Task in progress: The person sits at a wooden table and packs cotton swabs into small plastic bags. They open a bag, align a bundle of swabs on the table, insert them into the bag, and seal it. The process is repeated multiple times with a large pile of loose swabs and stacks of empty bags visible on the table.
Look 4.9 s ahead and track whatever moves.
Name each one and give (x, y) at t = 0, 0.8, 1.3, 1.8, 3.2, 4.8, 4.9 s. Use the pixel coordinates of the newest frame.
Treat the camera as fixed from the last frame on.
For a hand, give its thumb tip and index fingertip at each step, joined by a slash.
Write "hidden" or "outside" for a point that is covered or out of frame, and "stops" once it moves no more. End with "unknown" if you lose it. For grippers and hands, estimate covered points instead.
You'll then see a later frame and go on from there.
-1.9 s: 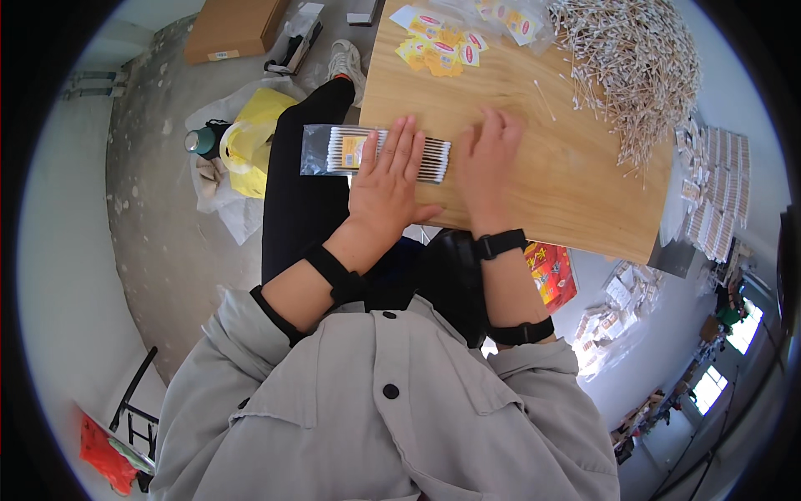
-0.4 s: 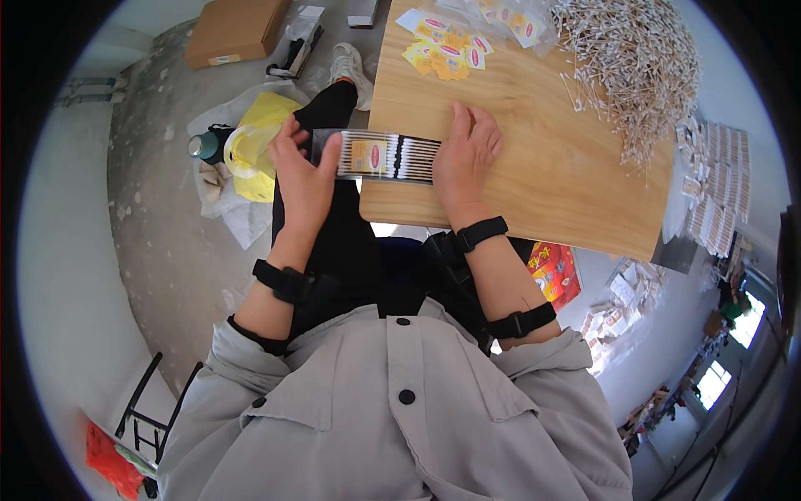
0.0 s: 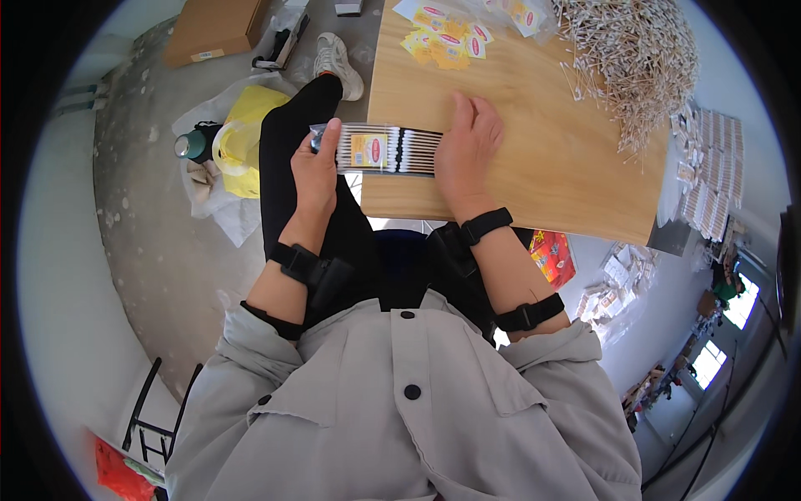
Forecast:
bunch of cotton swabs: (419, 152) (393, 149) (399, 149) (375, 148) hidden hidden hidden
left hand: (334, 121)/(341, 130) (333, 118)/(340, 129) (335, 117)/(345, 131) (338, 121)/(345, 140) (302, 84)/(303, 84) (258, 50)/(269, 30) (253, 45)/(264, 24)
right hand: (454, 117)/(458, 94) (422, 117)/(426, 87) (429, 131)/(432, 108) (395, 135)/(407, 105) (487, 160)/(525, 154) (459, 150)/(488, 131) (459, 148)/(486, 129)

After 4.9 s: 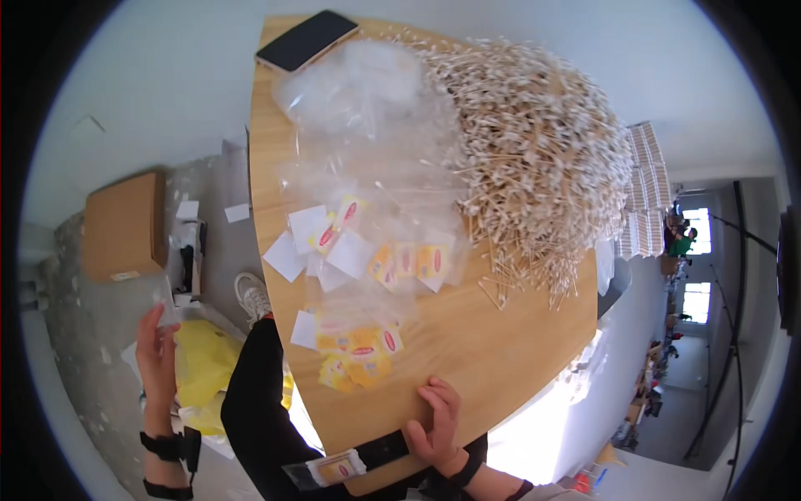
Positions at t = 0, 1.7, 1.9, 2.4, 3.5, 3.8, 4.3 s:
bunch of cotton swabs: hidden hidden hidden hidden (500, 267) (483, 292) (448, 368)
left hand: (165, 333)/(162, 304) outside/(392, 499) outside outside (456, 466)/(455, 452) (482, 417)/(489, 397) (452, 404)/(440, 380)
right hand: (408, 423)/(425, 392) (406, 399)/(403, 386) (406, 402)/(409, 388) (411, 408)/(409, 396) (485, 291)/(513, 261) (487, 306)/(491, 294) (456, 373)/(462, 351)

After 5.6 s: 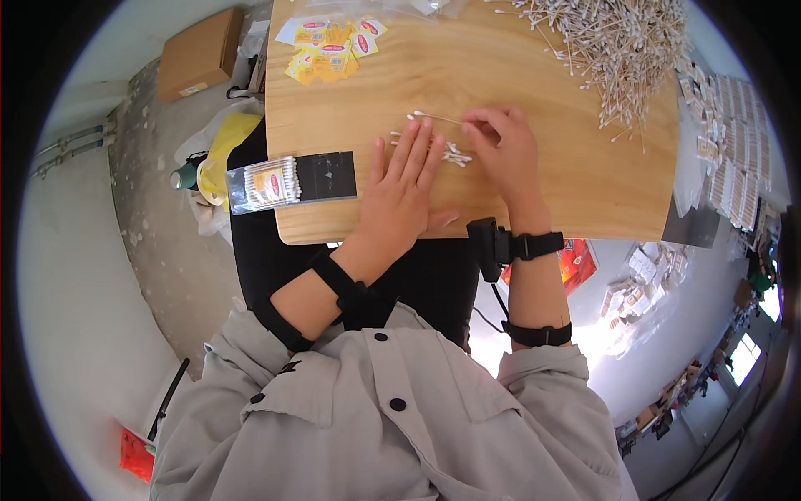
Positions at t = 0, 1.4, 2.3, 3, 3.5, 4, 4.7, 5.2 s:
bunch of cotton swabs: (441, 149) (441, 145) (437, 138) (441, 134) (443, 133) (444, 128) (442, 139) (445, 131)
left hand: (454, 213)/(438, 134) (445, 211)/(422, 130) (450, 220)/(432, 138) (455, 215)/(432, 125) (455, 215)/(436, 128) (442, 197)/(424, 104) (436, 214)/(414, 136) unknown
right hand: (464, 131)/(466, 118) (485, 161)/(487, 155) (457, 142)/(457, 131) (474, 130)/(473, 121) (463, 132)/(462, 123) (505, 101)/(509, 93) (473, 165)/(479, 150) (472, 151)/(474, 142)

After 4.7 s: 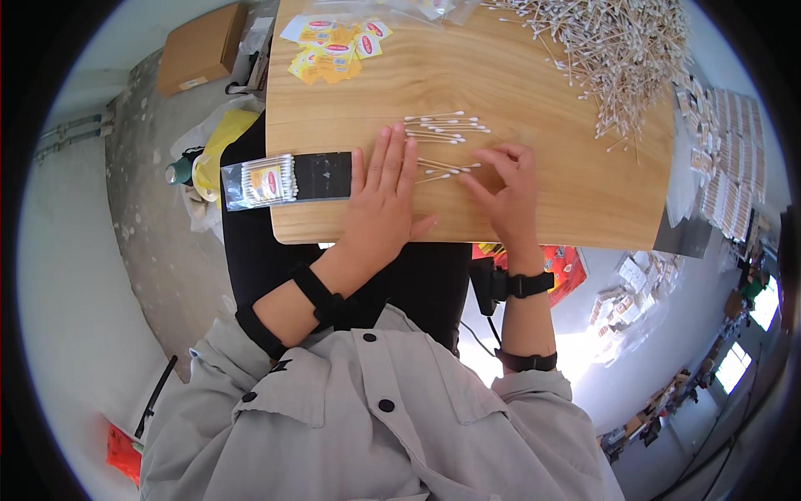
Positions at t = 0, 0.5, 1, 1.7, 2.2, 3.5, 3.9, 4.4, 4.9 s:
bunch of cotton swabs: (441, 144) (443, 136) (442, 142) (431, 142) (423, 142) hidden (394, 161) (361, 172) (356, 173)
single cotton swab: hidden hidden hidden hidden hidden (464, 87) (483, 79) stops
single cotton swab: hidden hidden hidden hidden hidden (461, 88) (481, 81) (478, 82) (463, 92)
right hand: (470, 171)/(477, 156) (469, 157)/(471, 148) (508, 140)/(507, 119) (506, 131)/(497, 103) (488, 116)/(478, 91) (475, 103)/(480, 96) (420, 137)/(405, 119) (474, 109)/(490, 90) (479, 105)/(484, 100)

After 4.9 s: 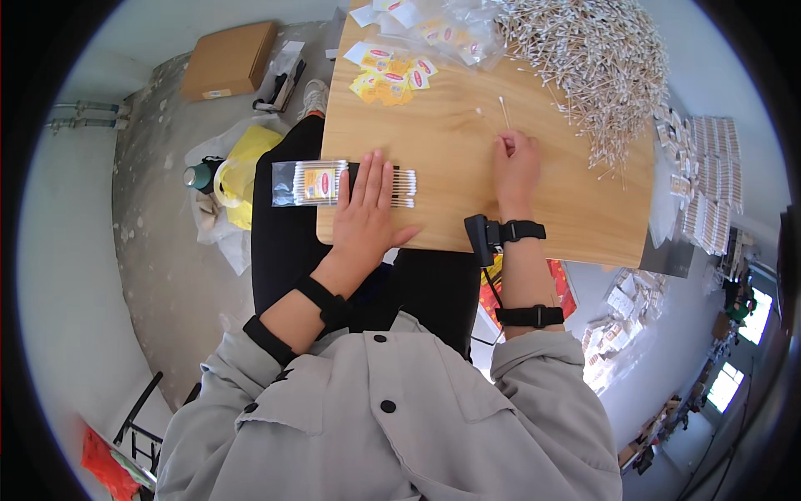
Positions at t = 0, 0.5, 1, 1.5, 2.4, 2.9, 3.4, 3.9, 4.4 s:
single cotton swab: (491, 128) (395, 167) hidden hidden hidden hidden hidden hidden hidden
right hand: (499, 140)/(503, 136) (417, 166)/(410, 165) (442, 160)/(427, 143) (425, 184)/(428, 165) (419, 192)/(425, 180) (440, 163)/(437, 147) (435, 163)/(430, 145) (409, 158)/(415, 133) (414, 155)/(419, 130)

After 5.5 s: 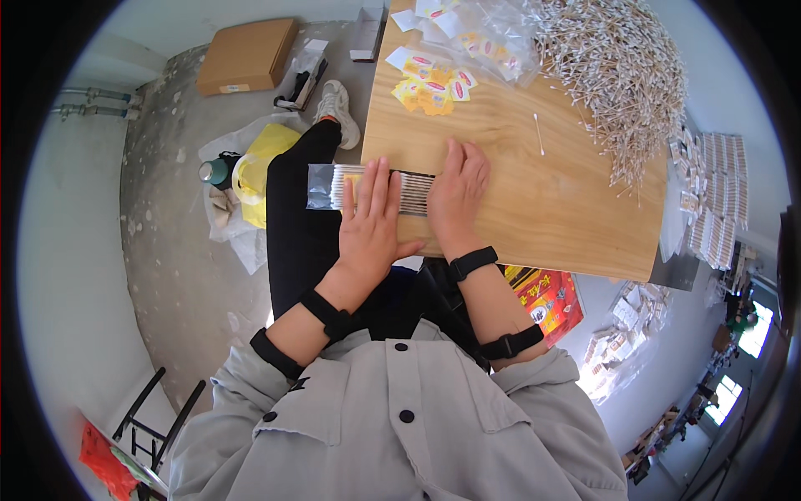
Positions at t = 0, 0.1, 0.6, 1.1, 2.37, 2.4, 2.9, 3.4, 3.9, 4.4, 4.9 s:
bunch of cotton swabs: (412, 194) (412, 193) (421, 189) (429, 194) (412, 192) (411, 193) (412, 192) (409, 192) (387, 191) (391, 189) (369, 193)
left hand: (419, 244)/(391, 174) (417, 241)/(391, 172) (439, 249)/(423, 180) (440, 247)/(422, 178) (378, 202)/(347, 150) (362, 193)/(328, 148) (329, 159)/(327, 167) (327, 158)/(342, 170) (332, 158)/(339, 173) (326, 158)/(340, 177) (334, 164)/(341, 186)
right hand: (450, 167)/(453, 139) (449, 163)/(454, 140) (445, 165)/(453, 139) (478, 182)/(472, 162) (449, 167)/(455, 136) (450, 168)/(455, 135) (450, 165)/(456, 134) (446, 167)/(451, 134) (414, 157)/(421, 130) (417, 178)/(419, 158) (395, 178)/(397, 157)

